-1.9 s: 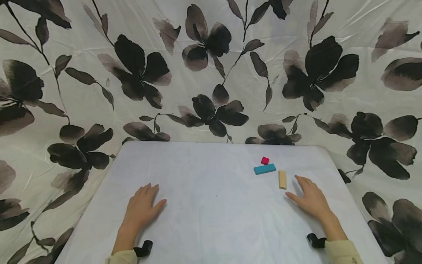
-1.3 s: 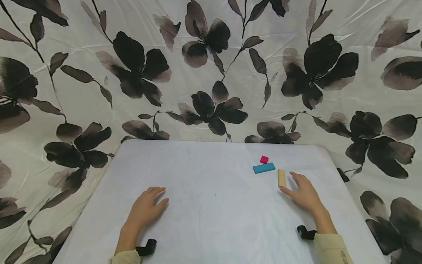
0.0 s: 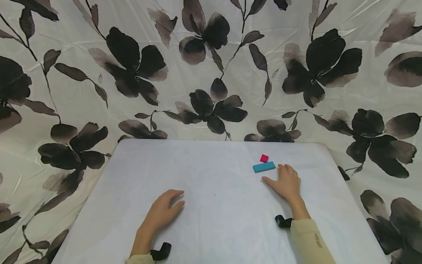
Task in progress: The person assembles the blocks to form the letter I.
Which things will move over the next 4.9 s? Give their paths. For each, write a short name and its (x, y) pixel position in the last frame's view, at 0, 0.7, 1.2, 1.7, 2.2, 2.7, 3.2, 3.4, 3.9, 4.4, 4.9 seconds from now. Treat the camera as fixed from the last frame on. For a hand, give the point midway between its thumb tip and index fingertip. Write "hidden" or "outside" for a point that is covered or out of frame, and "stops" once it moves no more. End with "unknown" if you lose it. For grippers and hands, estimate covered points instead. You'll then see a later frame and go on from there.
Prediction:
blue rectangular block: (264, 167) (264, 167) (264, 166) (264, 166) (264, 166) (262, 166) (255, 166) (252, 166) (242, 172) (231, 177) (226, 181)
left hand: (179, 196) (187, 197) (189, 198) (194, 195) (198, 192) (200, 193) (201, 191) (201, 190) (203, 184) (205, 183) (207, 182)
right hand: (264, 171) (260, 168) (258, 167) (258, 166) (258, 165) (257, 165) (249, 166) (246, 166) (235, 172) (225, 176) (220, 180)

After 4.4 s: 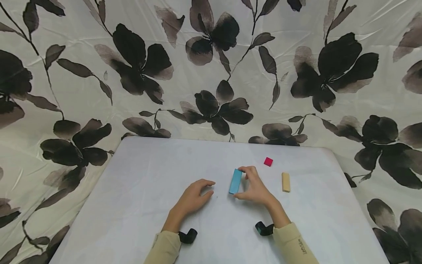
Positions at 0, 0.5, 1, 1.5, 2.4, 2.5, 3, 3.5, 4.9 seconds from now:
blue rectangular block: (235, 181) (230, 185) (226, 188) (225, 189) (224, 186) (224, 185) (224, 180) stops
right hand: (229, 180) (223, 184) (220, 187) (218, 188) (217, 185) (217, 184) (217, 178) stops

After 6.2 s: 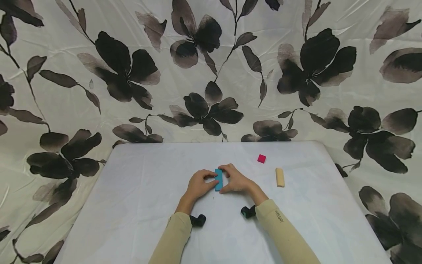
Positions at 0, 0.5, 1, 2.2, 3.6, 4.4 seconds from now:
right hand: (212, 178) (218, 173) (240, 168) (275, 175) (272, 176) (272, 177)

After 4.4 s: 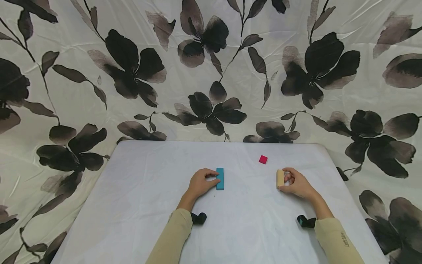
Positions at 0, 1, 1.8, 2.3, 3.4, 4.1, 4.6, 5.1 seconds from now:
natural wooden block: (280, 179) (271, 181) (257, 187) (245, 193) (230, 200) (224, 201) stops
right hand: (273, 177) (264, 181) (249, 187) (238, 193) (224, 199) (218, 200) stops

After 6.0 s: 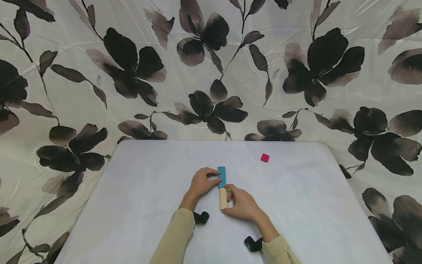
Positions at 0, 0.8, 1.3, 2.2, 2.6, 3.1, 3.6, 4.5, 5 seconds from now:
left hand: (215, 175) (215, 175) (215, 175) (215, 176) (215, 176) (217, 181) (217, 181) stops

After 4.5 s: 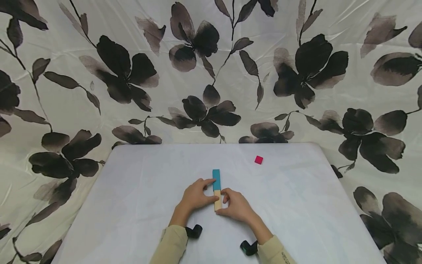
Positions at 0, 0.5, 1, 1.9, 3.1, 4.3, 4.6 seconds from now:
right hand: (212, 201) (215, 198) (227, 178) (246, 155) (254, 158) stops

